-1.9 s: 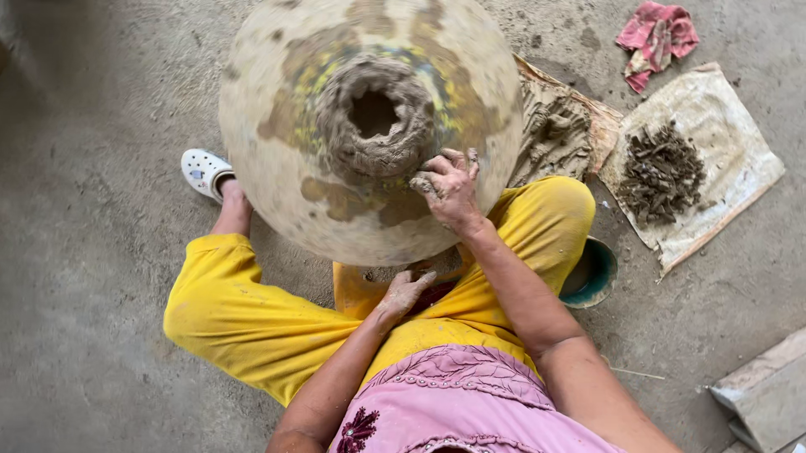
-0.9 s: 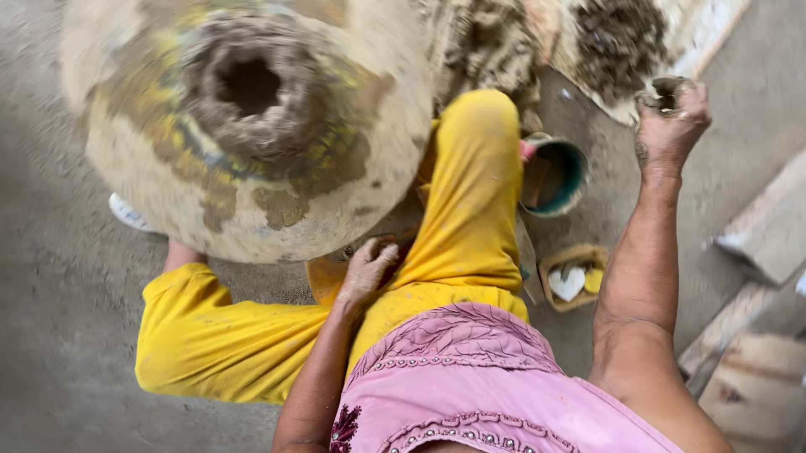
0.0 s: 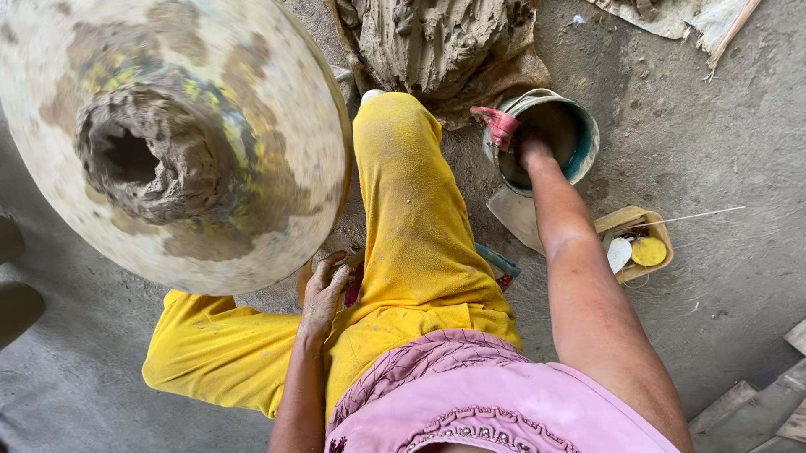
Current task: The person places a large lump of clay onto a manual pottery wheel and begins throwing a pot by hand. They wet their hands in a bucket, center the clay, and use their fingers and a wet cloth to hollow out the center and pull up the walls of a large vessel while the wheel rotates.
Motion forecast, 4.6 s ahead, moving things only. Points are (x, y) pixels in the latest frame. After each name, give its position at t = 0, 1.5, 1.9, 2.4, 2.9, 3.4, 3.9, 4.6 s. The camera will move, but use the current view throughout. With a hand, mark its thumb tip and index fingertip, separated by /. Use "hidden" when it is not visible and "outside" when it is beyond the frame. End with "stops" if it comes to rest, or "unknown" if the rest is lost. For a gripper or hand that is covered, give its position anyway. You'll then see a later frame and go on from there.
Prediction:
round pottery wheel: (174, 132) (184, 182) (161, 199) (161, 199) (180, 197) (179, 192) (179, 192) (215, 168)
wet clay pot: (145, 154) (164, 184) (187, 173) (190, 177) (206, 171) stops
left hand: (346, 268)/(346, 254) (249, 291)/(263, 292) (342, 292)/(354, 274) (337, 301)/(343, 276) (56, 270)/(35, 281) (361, 287)/(369, 277) (335, 307)/(347, 286) (240, 301)/(245, 307)
right hand: (519, 144)/(518, 132) (139, 186)/(68, 137) (163, 166)/(125, 116) (161, 175)/(137, 129) (187, 165)/(134, 112) (184, 162)/(150, 120) (184, 167)/(145, 120) (190, 158)/(152, 113)

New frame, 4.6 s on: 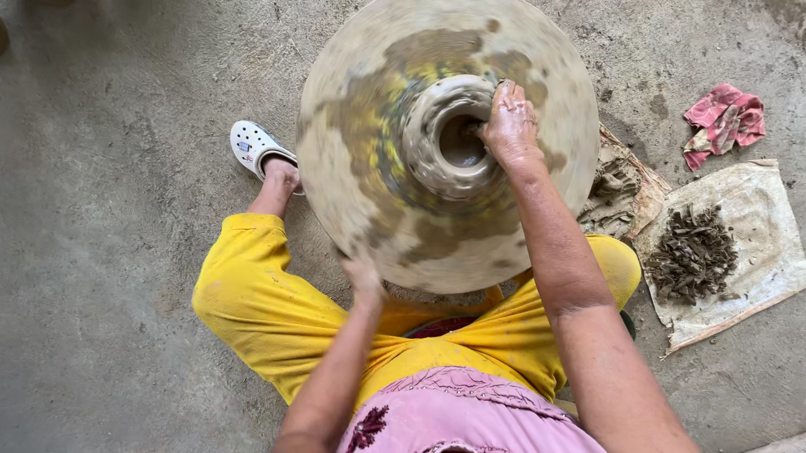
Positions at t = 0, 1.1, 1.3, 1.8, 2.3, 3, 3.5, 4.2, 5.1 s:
left hand: (355, 234)/(332, 237) (350, 213)/(326, 212) (317, 196)/(282, 192) (456, 295)/(457, 292) (458, 294)/(456, 287) (457, 294)/(458, 289) (456, 286)/(463, 283) (307, 160)/(284, 161) (457, 301)/(451, 289)
right hand: (477, 132)/(503, 92) (477, 130)/(504, 90) (488, 124)/(506, 89) (475, 129)/(506, 89) (468, 139)/(513, 91) (471, 133)/(519, 87) (461, 139)/(514, 90) (468, 137)/(522, 81) (472, 134)/(516, 78)

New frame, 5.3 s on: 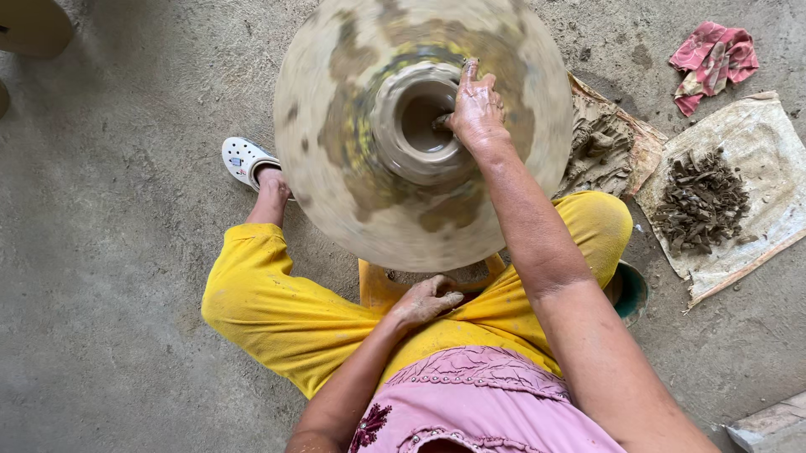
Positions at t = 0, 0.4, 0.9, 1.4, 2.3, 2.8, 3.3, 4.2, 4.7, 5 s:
round pottery wheel: (423, 123) (420, 127) (418, 132) (432, 110) stops
wet clay pot: (424, 122) (425, 124) (418, 125) (422, 124) (416, 127) (421, 133) (451, 105) stops
left hand: (461, 297)/(453, 283) (301, 117)/(304, 110) (403, 259)/(407, 270) (457, 299)/(453, 289) (428, 276)/(422, 273) (451, 295)/(450, 287) (432, 282)/(430, 272) (434, 280)/(427, 265) stops
right hand: (446, 124)/(476, 58) (445, 125)/(474, 54) (445, 125)/(468, 55) (442, 123)/(469, 56) (450, 120)/(464, 52) (440, 131)/(470, 61) (562, 90)/(585, 67) (643, 127)/(655, 128) (640, 116)/(659, 126) (672, 132)/(662, 136)

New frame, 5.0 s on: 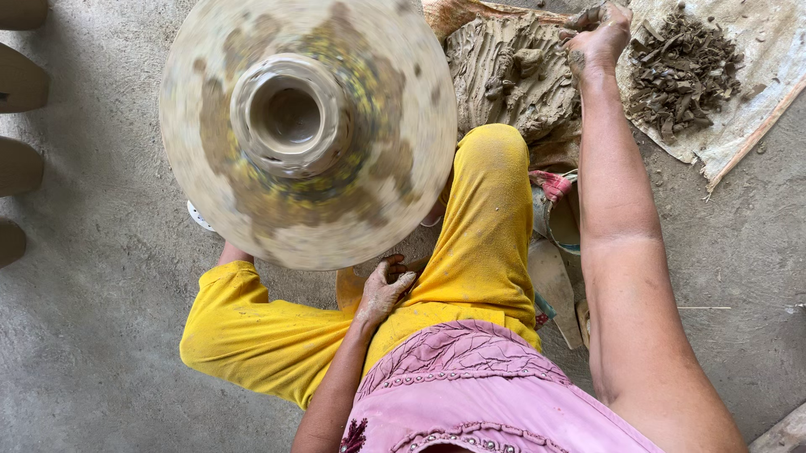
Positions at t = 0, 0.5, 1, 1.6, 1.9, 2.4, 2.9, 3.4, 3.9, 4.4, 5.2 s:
wet red cloth strip: (552, 184) (552, 184) (552, 184) (552, 184) (552, 184) (552, 184) (552, 184) (552, 184) (552, 184) (552, 184) (622, 168)
right hand: (602, 5)/(594, 16) (573, 32)/(584, 5) (576, 239)/(568, 223) (546, 203)/(560, 211) (550, 228)/(560, 220) (553, 285)/(547, 261) (568, 252)/(566, 245) (553, 222)/(556, 228) (545, 212)/(570, 192) (558, 221)/(566, 210) (620, 212)/(617, 177)

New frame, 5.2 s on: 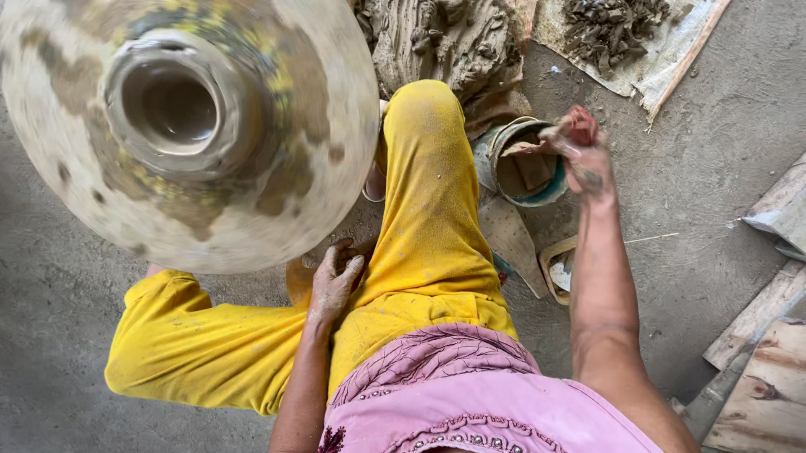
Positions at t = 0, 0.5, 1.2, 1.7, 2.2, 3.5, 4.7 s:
wet red cloth strip: (577, 127) (532, 178) hidden hidden hidden (569, 161) (680, 188)
left hand: (362, 258)/(352, 241) (353, 267)/(341, 251) (355, 276)/(340, 259) (356, 274)/(340, 257) (356, 275)/(340, 257) (361, 266)/(349, 236) (692, 204)/(694, 200)
right hand: (580, 173)/(573, 138) (526, 188)/(512, 186) (525, 176)/(516, 172) (518, 173)/(512, 171) (515, 175)/(510, 174) (564, 152)/(568, 149) (561, 195)/(556, 192)

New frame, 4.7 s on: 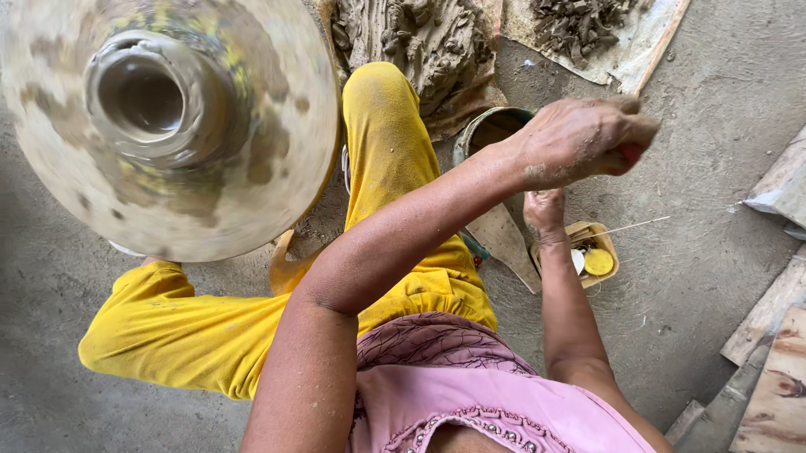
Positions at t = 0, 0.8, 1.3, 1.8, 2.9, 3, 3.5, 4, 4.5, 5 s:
round pottery wheel: (170, 98) (170, 98) (170, 98) (193, 126) (148, 143) (148, 143) (148, 143) (239, 127) (238, 123) (217, 126)
wet clay pot: (151, 99) (151, 99) (151, 99) (151, 99) (151, 99) (151, 99) (151, 99) (189, 127) (181, 121) (180, 123)
wet red cloth strip: (626, 154) (696, 12) outside outside (178, 79) (162, 82) (196, 56) (244, 96) (237, 86) (234, 90)
left hand: (620, 156)/(619, 151) (673, 30)/(664, 18) unknown
right hand: (530, 182)/(525, 180) (553, 145)/(572, 128) unknown

